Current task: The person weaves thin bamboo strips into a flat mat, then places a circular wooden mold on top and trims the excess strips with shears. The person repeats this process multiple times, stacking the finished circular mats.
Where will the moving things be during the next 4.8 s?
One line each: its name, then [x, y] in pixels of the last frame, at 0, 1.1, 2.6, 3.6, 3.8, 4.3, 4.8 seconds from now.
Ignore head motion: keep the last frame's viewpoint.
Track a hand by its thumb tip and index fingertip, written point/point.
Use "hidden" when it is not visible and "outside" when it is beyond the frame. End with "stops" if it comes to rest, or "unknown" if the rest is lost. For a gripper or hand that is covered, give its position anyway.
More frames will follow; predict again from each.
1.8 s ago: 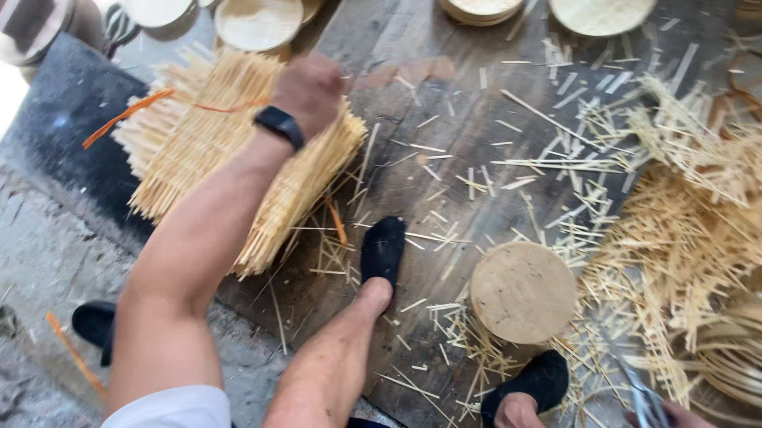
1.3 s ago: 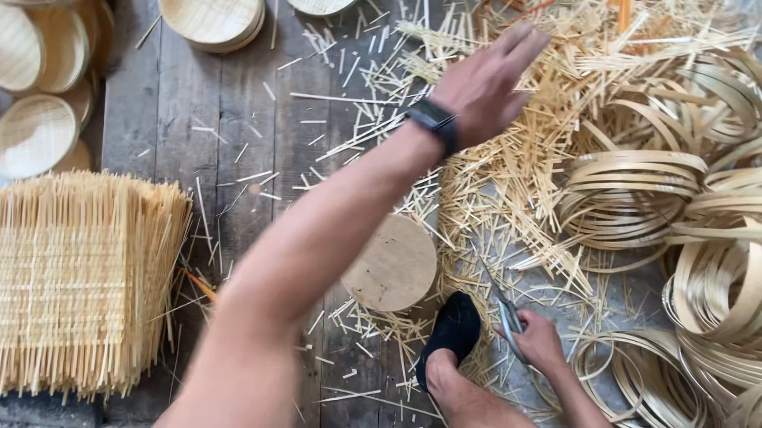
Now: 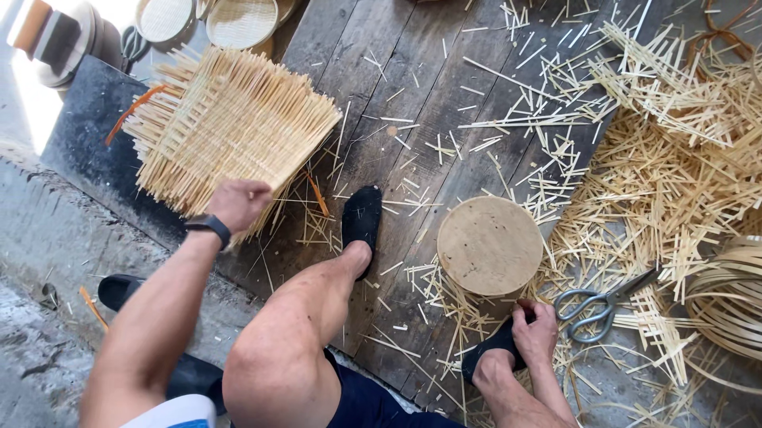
woven bamboo mat: [244, 137] [483, 235] [503, 225] [484, 235] stops
thin bamboo hoop: hidden hidden [652, 383] [482, 246] [477, 243] [474, 241] [481, 241]
left hand: [268, 196]/[265, 187] [432, 286]/[456, 277] [517, 281]/[526, 239] [443, 205]/[444, 197] [431, 218]/[435, 203] [430, 214]/[429, 205] [440, 214]/[437, 205]
right hand: [518, 307]/[521, 302] [531, 276]/[532, 266] [736, 402]/[732, 408] [546, 261]/[550, 257] [529, 262]/[535, 259] [525, 263]/[528, 261] [539, 261]/[539, 260]

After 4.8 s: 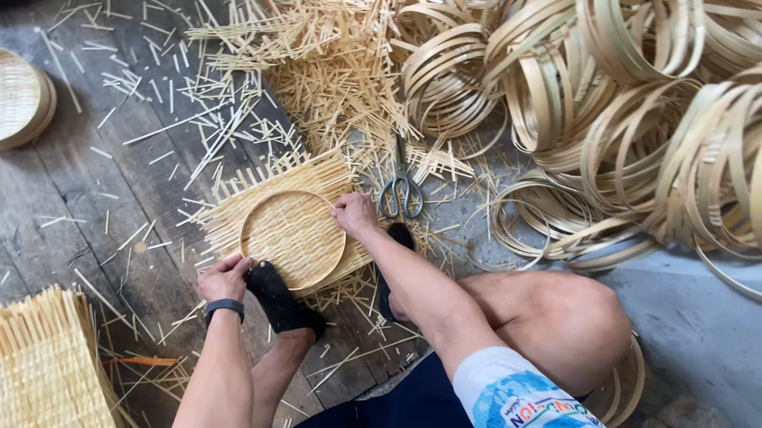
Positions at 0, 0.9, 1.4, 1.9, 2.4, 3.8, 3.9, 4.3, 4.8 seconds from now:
metal shears: [400, 182] [400, 182] [400, 182] [400, 182] [400, 182] [398, 201] [396, 198] [402, 205] [366, 218]
woven bamboo mat: [286, 228] [283, 235] [278, 231] [285, 241] [282, 242] [294, 249] [288, 251] [275, 249] [298, 243]
thin bamboo hoop: [293, 240] [293, 245] [285, 244] [291, 244] [287, 247] [291, 248] [287, 252] [274, 252] [298, 245]
round wooden mold: hidden hidden hidden hidden hidden [288, 245] [285, 251] [273, 250] [298, 243]
left hand: [247, 258]/[239, 255] [260, 216]/[256, 206] [264, 206]/[261, 203] [263, 200]/[264, 214] [257, 202]/[252, 204] [292, 291]/[301, 274] [292, 291]/[293, 275] [288, 256]/[246, 229] [311, 258]/[298, 218]
right hand: [335, 210]/[335, 209] [289, 303]/[273, 259] [277, 241]/[268, 220] [279, 198]/[283, 204] [262, 188]/[269, 197] [393, 229]/[405, 218] [388, 231]/[405, 214] [402, 231]/[406, 224] [367, 230]/[377, 210]

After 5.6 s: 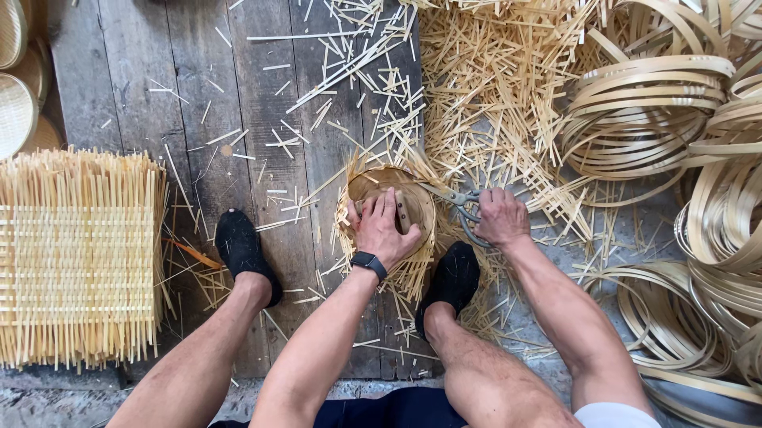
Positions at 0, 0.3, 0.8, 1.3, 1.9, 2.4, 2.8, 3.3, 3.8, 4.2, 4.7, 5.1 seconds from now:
metal shears: [460, 202] [452, 200] [452, 196] [455, 193] [435, 188] [432, 188] [434, 191] [435, 190] [436, 193] [438, 191] [436, 194] [504, 184]
left hand: [417, 226]/[387, 185] [414, 235]/[396, 189] [404, 239]/[389, 190] [389, 245]/[391, 189] [397, 240]/[362, 187] [387, 244]/[373, 185] [375, 245]/[389, 192] [401, 243]/[359, 190] [392, 251]/[379, 188] [403, 245]/[384, 190] [390, 261]/[402, 205] [390, 195]/[374, 166]
right hand: [481, 210]/[487, 202] [473, 205]/[482, 197] [473, 202]/[482, 194] [473, 202]/[486, 193] [460, 203]/[473, 198] [459, 202]/[470, 198] [451, 196]/[462, 190] [459, 203]/[469, 191] [457, 202]/[470, 192] [450, 207]/[470, 193] [454, 200]/[470, 197] [488, 206]/[513, 202]

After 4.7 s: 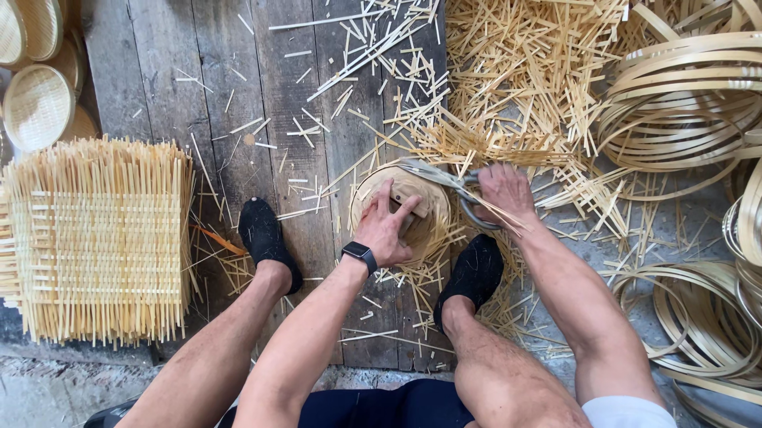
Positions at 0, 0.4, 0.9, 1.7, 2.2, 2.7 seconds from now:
metal shears: [457, 183] [531, 173] [515, 187] stops
left hand: [407, 251]/[420, 195] [408, 184]/[392, 154] [427, 176]/[424, 169] [362, 202]/[359, 200] [371, 224]/[374, 225] [380, 233]/[384, 230]
right hand: [476, 189]/[493, 186] [513, 196]/[540, 191] [446, 213]/[449, 210] [501, 210]/[494, 212] [458, 222]/[456, 220] [444, 223]/[447, 227]

